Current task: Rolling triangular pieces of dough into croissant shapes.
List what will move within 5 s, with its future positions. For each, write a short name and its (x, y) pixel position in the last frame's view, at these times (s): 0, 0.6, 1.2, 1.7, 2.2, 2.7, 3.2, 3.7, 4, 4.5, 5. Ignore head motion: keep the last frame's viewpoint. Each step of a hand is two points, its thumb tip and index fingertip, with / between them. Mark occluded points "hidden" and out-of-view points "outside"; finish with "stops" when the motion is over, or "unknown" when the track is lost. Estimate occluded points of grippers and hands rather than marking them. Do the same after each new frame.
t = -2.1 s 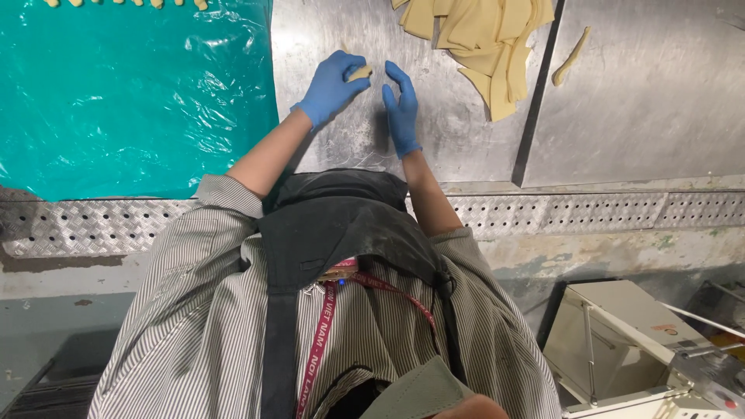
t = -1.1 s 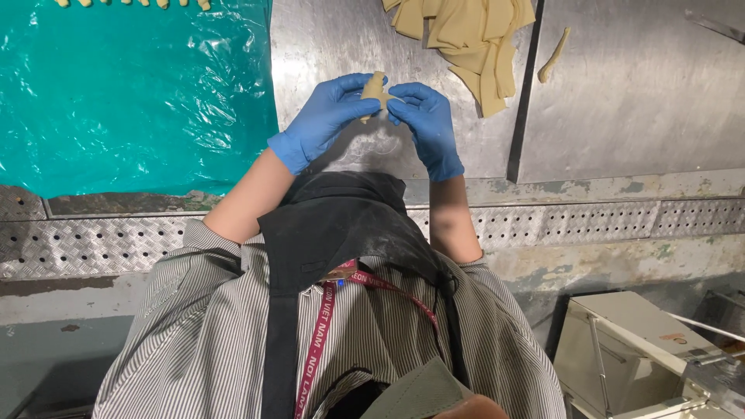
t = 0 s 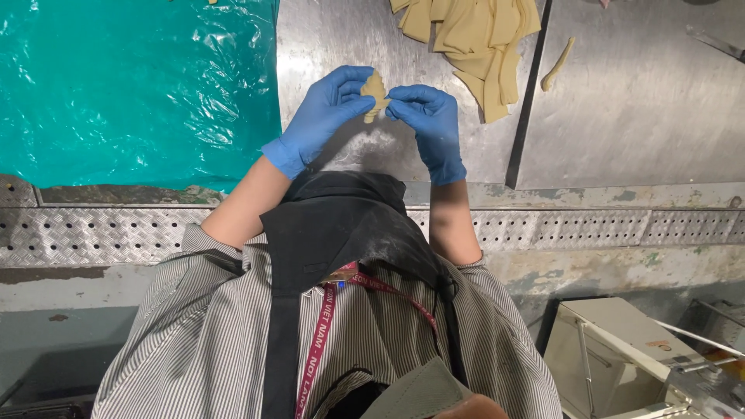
croissant dough piece: (374, 97) (343, 111) (136, 24) outside outside outside outside outside outside hidden hidden
croissant dough piece: hidden hidden hidden hidden outside (353, 63) (365, 80) (359, 82) (314, 36) (387, 99) (435, 211)
left hand: (372, 105)/(376, 76) (346, 111)/(362, 91) unknown
right hand: (392, 106)/(390, 97) (364, 114)/(378, 105) (342, 110)/(350, 114) (362, 125)/(363, 132) (374, 11)/outside (341, 73)/(351, 54) (368, 89)/(376, 70) (383, 88)/(387, 67) (464, 69)/(475, 66) (390, 98)/(381, 84) (440, 209)/(437, 195)

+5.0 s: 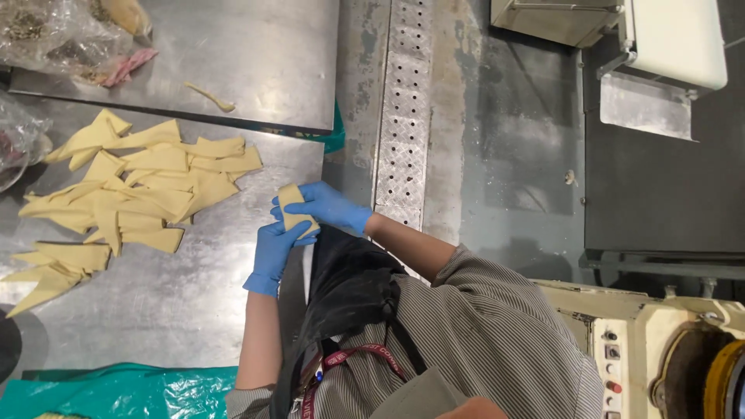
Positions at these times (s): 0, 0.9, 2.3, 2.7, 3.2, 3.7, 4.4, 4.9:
croissant dough piece: (294, 209) (184, 276) (167, 280) (157, 274) (165, 273) (158, 271) (151, 269) (152, 270)
left hand: (302, 224)/(307, 219) (225, 287)/(230, 281) (231, 283)/(231, 300) (205, 278)/(201, 277) (203, 285)/(198, 284) (193, 275)/(190, 279) (177, 272)/(174, 277) (180, 269)/(174, 267)
right hand: (287, 211)/(278, 203) (139, 269)/(134, 268) (166, 265)/(136, 256) (209, 273)/(199, 273) (208, 267)/(200, 266) (197, 269)/(194, 261) (186, 268)/(180, 262) (166, 261)/(164, 257)

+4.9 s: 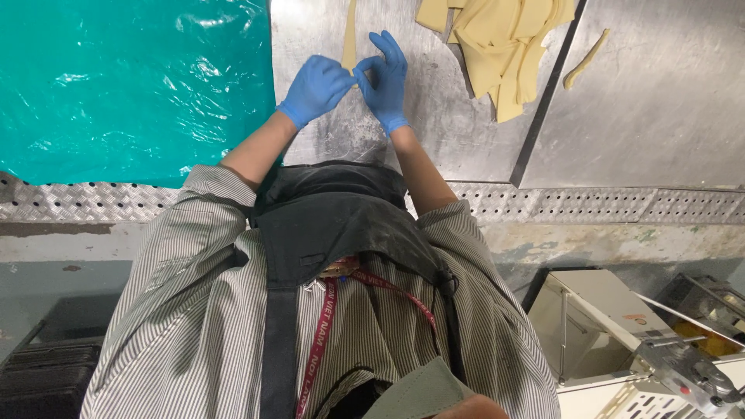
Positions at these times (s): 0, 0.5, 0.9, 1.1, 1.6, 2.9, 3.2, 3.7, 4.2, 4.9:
croissant dough piece: (349, 58) (357, 62) (373, 90) (368, 104) (382, 128) (374, 132) (360, 148) outside outside outside
croissant dough piece: hidden hidden hidden hidden hidden (542, 88) (542, 88) (542, 88) (542, 88) (527, 70)
left hand: (350, 86)/(353, 80) (354, 73)/(364, 49) (365, 85)/(375, 64) (368, 104)/(376, 70) (376, 113)/(383, 84) (361, 116)/(372, 79) (352, 118)/(381, 117) outside outside (340, 94)/(329, 101)
right hand: (356, 69)/(362, 67) (391, 58)/(385, 49) (385, 93)/(379, 80) (401, 106)/(396, 92) (406, 122)/(412, 109) (399, 120)/(396, 107) (377, 126)/(396, 124) (395, 111)/(404, 134) (401, 110)/(404, 131) (513, 76)/(532, 64)

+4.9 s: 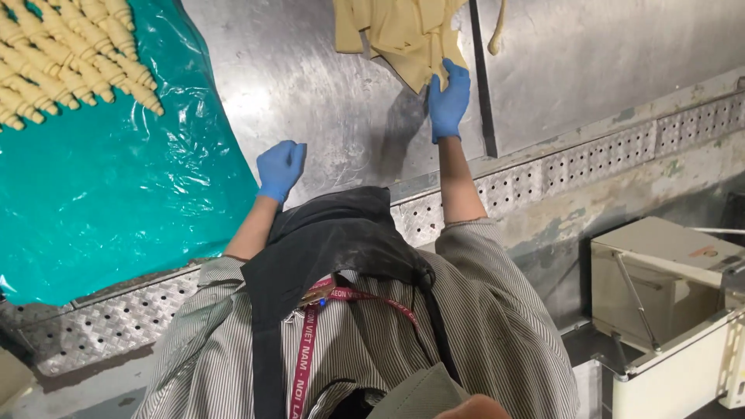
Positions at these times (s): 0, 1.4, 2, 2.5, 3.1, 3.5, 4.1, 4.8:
croissant dough piece: (445, 68) (333, 104) (335, 115) (310, 121) (302, 112) (336, 103) (337, 122) (299, 121)
small dough scrap: hidden hidden (377, 100) (516, 23) (505, 54) (505, 54) (505, 54) hidden
left hand: (298, 142)/(291, 151) (328, 114)/(338, 98) (320, 117)/(333, 104) (280, 113)/(309, 107) (281, 113)/(306, 102) (325, 123)/(327, 92) (327, 123)/(335, 113) (274, 125)/(292, 108)
right hand: (435, 76)/(446, 61) (339, 115)/(338, 104) (383, 87)/(375, 80) (521, 26)/(525, 17) (472, 37)/(493, 21) (341, 106)/(339, 108) (342, 131)/(344, 128) (376, 126)/(370, 150)

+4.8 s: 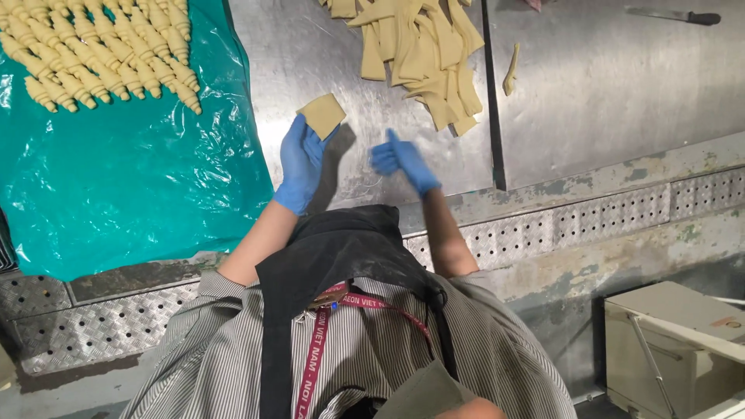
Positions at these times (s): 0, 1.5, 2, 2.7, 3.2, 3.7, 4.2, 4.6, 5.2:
croissant dough piece: (322, 115) (337, 147) (332, 133) (336, 127) (333, 119) (336, 128) (341, 122) stops
left hand: (299, 118)/(317, 105) (345, 184)/(347, 185) (347, 174)/(341, 182) (336, 177)/(327, 157) (334, 156)/(331, 149) (334, 163)/(331, 157) (338, 152)/(336, 148) (343, 152)/(336, 145) (341, 146)/(337, 138)
right hand: (393, 135)/(386, 157) (328, 87)/(323, 85) (320, 67)/(321, 63) (353, 165)/(351, 156) (338, 159)/(339, 151) (348, 167)/(349, 156) (346, 154)/(348, 148) (346, 150)/(350, 144) (345, 144)/(349, 139)

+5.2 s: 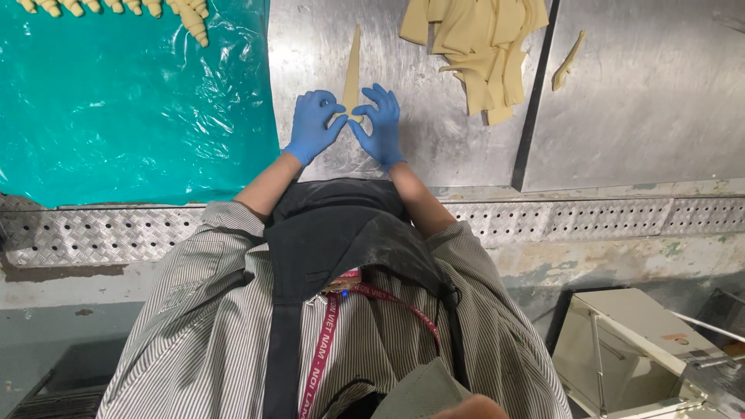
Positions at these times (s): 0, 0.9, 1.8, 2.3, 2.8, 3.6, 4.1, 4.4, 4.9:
croissant dough piece: (352, 87) (357, 87) (418, 145) (438, 161) (438, 161) (408, 164) (156, 19) stops
left hand: (346, 120)/(343, 110) (354, 106)/(359, 92) (417, 153)/(425, 123) (431, 166)/(442, 130) (436, 180)/(446, 135) (396, 172)/(413, 138) (176, 20)/(154, 13) (178, 16)/(120, 7) (345, 123)/(348, 106)
right hand: (351, 118)/(356, 113) (390, 109)/(383, 99) (433, 153)/(438, 139) (459, 171)/(474, 155) (455, 173)/(463, 162) (416, 172)/(434, 147) (380, 126)/(385, 135) (411, 120)/(415, 110) (460, 101)/(475, 91)

